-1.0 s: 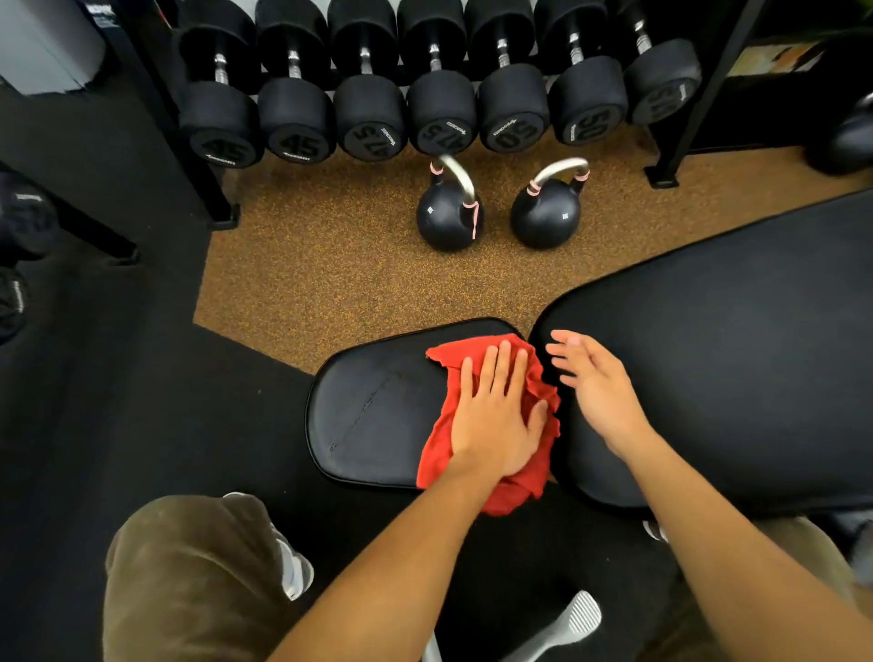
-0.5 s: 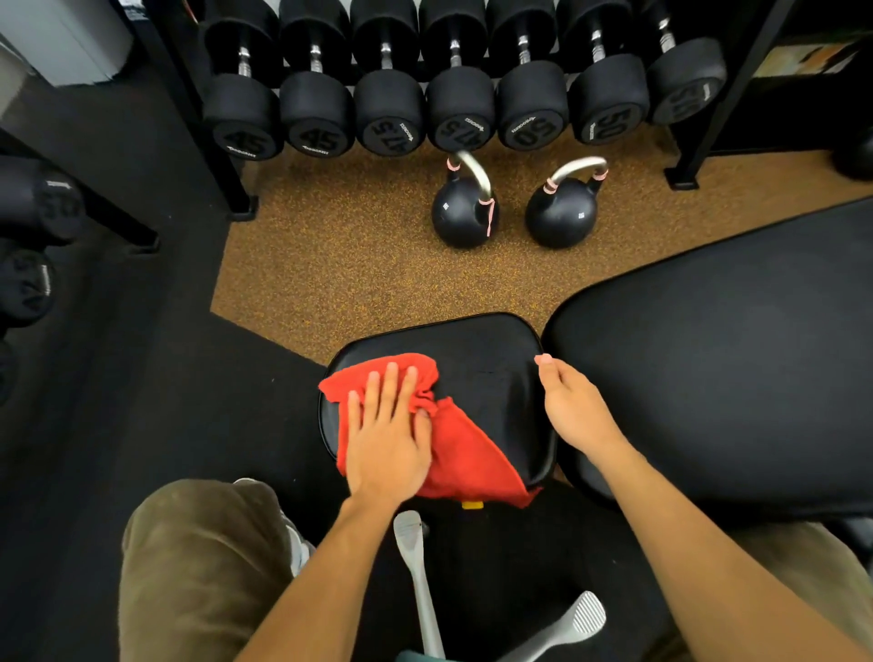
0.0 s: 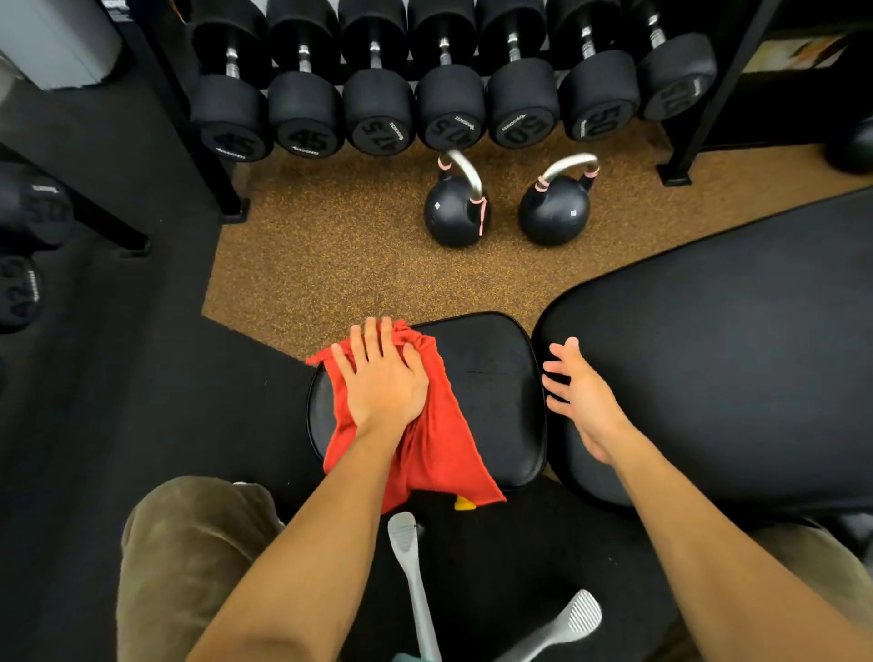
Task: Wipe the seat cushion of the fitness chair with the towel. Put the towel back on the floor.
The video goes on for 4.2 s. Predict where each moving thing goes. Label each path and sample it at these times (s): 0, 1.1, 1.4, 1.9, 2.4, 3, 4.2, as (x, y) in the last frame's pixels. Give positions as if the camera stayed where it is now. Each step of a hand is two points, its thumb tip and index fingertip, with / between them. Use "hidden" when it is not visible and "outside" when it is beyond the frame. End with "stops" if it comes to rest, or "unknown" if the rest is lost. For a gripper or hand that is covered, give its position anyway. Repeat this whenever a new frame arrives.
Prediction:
red towel: (402, 420) (467, 440) (429, 459) (390, 581) (284, 609) (224, 613) (276, 475)
left hand: (405, 350)/(381, 324) (521, 463)/(538, 423) (439, 477)/(467, 441) (366, 514)/(398, 479) (214, 537)/(206, 505) outside/(200, 573) (262, 478)/(271, 487)
right hand: (568, 343)/(552, 348) (597, 380)/(561, 390) (593, 425)/(553, 428) (394, 610)/(433, 507) (313, 602)/(310, 597) (243, 591)/(226, 537) (285, 477)/(281, 465)

